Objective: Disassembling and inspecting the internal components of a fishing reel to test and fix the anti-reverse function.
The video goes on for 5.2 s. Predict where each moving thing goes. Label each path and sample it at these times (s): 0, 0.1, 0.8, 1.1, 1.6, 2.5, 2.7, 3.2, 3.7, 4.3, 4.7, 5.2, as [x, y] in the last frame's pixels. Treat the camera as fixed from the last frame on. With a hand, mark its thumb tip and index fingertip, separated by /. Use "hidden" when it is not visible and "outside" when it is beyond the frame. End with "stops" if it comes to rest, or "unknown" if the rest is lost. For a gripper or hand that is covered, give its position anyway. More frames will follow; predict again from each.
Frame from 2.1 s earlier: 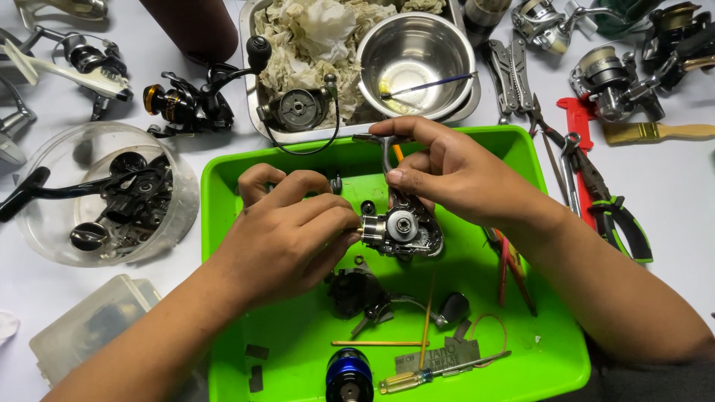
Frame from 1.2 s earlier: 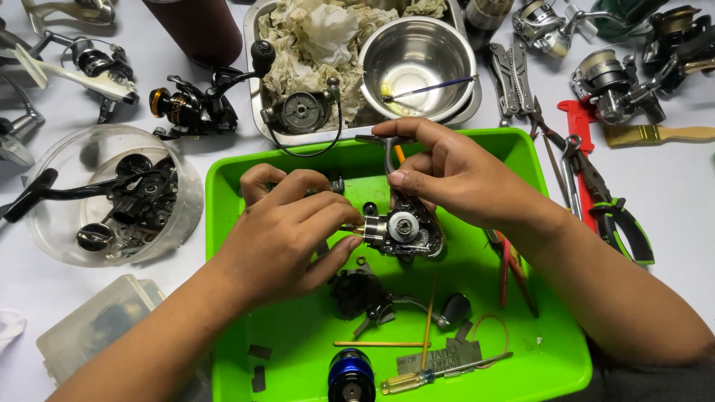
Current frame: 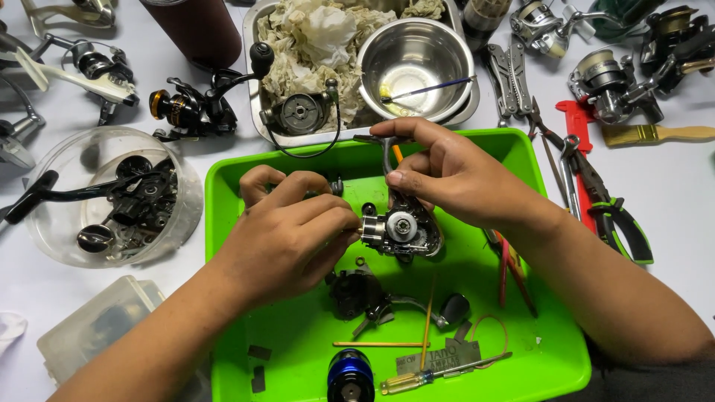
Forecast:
left hand: [356, 228]/[347, 229] [356, 229]/[347, 229] [356, 229]/[344, 230] [355, 220]/[345, 230] [358, 227]/[346, 229] [357, 229]/[348, 229] [356, 223]/[344, 226] [354, 231]/[349, 227] [354, 233]/[346, 229] [356, 228]/[345, 226] [353, 221]/[342, 232] [282, 172]/[276, 120]

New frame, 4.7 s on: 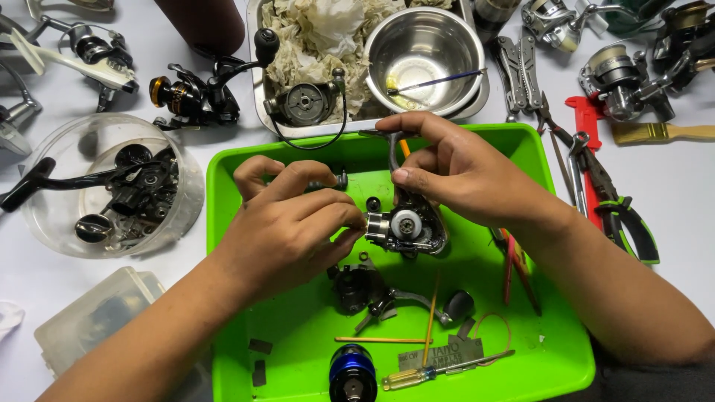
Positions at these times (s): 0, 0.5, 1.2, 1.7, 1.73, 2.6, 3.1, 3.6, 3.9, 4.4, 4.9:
opened fishing reel body: [407, 226] [410, 217] [422, 201] [421, 198] [421, 198] [412, 217] [391, 212] [366, 144] [377, 134] [364, 140] [372, 157]
white tissue piece: [336, 16] [336, 16] [339, 36] [339, 29] [340, 30] [374, 121] [394, 120] [410, 119] [425, 153] [459, 122] [433, 136]
left hand: [359, 215]/[348, 226] [289, 163]/[283, 110] [330, 7]/[335, 4] [293, 7]/[309, 14] [292, 8]/[310, 17] [391, 189]/[399, 158] [374, 256]/[405, 200] [378, 199]/[377, 171] [395, 186]/[393, 160] [388, 169]/[377, 153] [386, 187]/[387, 166]
right hand: [397, 174]/[377, 129] [400, 164]/[384, 120] [418, 145]/[407, 98] [418, 143]/[405, 95] [417, 143]/[405, 95] [403, 162]/[379, 99] [382, 168]/[358, 75] [428, 152]/[400, 116] [427, 139]/[420, 125] [467, 100]/[434, 94] [431, 126]/[420, 117]

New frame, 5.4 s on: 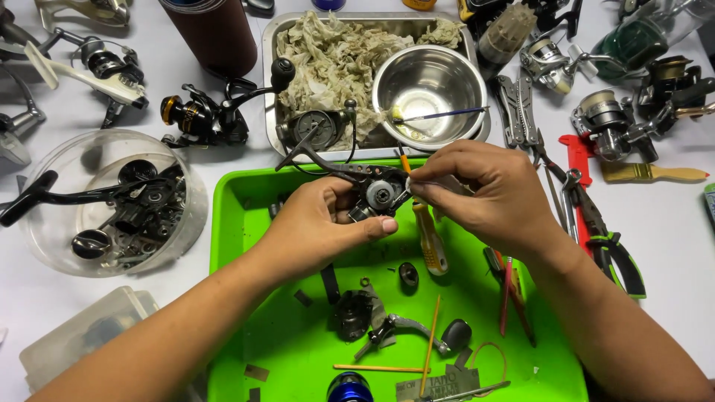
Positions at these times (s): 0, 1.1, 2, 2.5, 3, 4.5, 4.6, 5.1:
opened fishing reel body: [380, 193] [383, 205] [390, 218] [382, 209] [381, 207] [387, 238] [387, 238] [381, 208]
white tissue piece: [441, 186] [408, 191] [405, 198] [448, 189] [440, 190] [441, 186] [442, 185] [428, 181]
left hand: [394, 224]/[394, 202] [395, 236]/[385, 227] [403, 248]/[369, 246] [391, 239]/[390, 230] [391, 237]/[390, 227] [406, 274]/[367, 260] [405, 271]/[374, 261] [392, 240]/[384, 231]
right hand: [412, 187]/[411, 178] [414, 191]/[409, 179] [407, 203]/[409, 195] [437, 178]/[436, 161] [434, 186]/[424, 181] [403, 244]/[381, 232] [407, 241]/[383, 230] [432, 176]/[424, 160]

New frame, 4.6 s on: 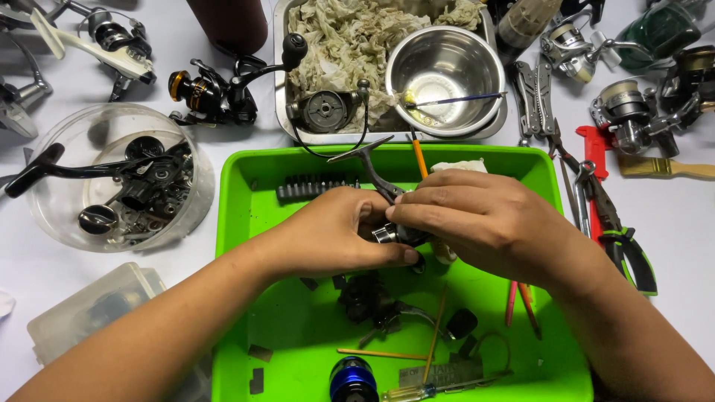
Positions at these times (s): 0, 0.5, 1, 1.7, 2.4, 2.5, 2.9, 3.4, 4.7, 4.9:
opened fishing reel body: [398, 223] [393, 192] [385, 172] [391, 173] [392, 168] [392, 164] [393, 166] [387, 157] stops
white tissue piece: [459, 169] [445, 164] [432, 160] [448, 176] [435, 181] [443, 172] [437, 180] [465, 170] [411, 176] [413, 175]
left hand: [415, 257]/[384, 247] [403, 225]/[395, 216] [393, 204]/[383, 197] [396, 206]/[400, 189] [399, 203]/[402, 184] [398, 201]/[402, 178] [401, 201]/[402, 184] [396, 191]/[396, 173] [399, 195]/[401, 172] [400, 196]/[404, 171]
right hand: [420, 226]/[396, 214] [449, 159]/[442, 142] [435, 162]/[435, 146] [429, 176]/[430, 165] [417, 185]/[420, 178] [429, 171]/[430, 163] [419, 183]/[421, 175] [456, 154]/[443, 142] [414, 192]/[413, 176] [420, 190]/[414, 173]

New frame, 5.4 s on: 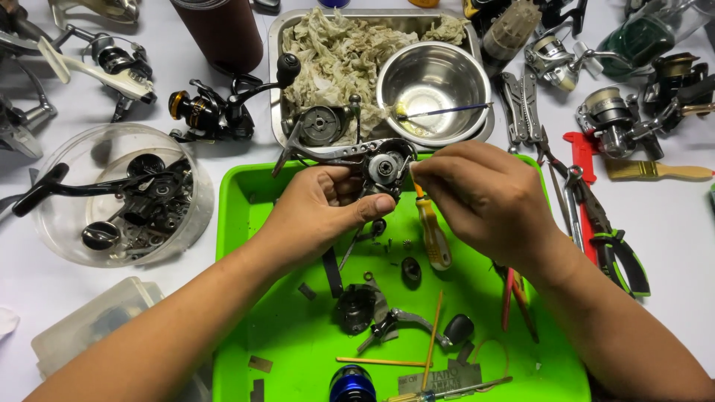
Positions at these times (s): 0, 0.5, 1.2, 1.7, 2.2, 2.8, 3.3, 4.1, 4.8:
opened fishing reel body: [382, 166] [381, 168] [385, 172] [385, 172] [384, 170] [390, 183] [397, 196] [403, 211] [395, 233]
white tissue piece: [414, 170] [465, 172] [443, 183] [407, 187] [410, 185] [423, 158] [419, 171] [408, 182] hidden
left hand: [392, 202]/[393, 182] [390, 204]/[387, 187] [396, 211]/[395, 188] [395, 210]/[396, 189] [393, 208]/[395, 187] [399, 222]/[399, 202] [406, 236]/[402, 224] [409, 248]/[398, 241] [414, 274]/[361, 252]
right hand: [418, 178]/[415, 167] [435, 162]/[430, 152] [418, 177]/[417, 164] [408, 201]/[406, 190] [410, 197]/[410, 188] [426, 170]/[423, 160] [423, 178]/[430, 173] [411, 189]/[422, 191] [414, 235]/[401, 235]

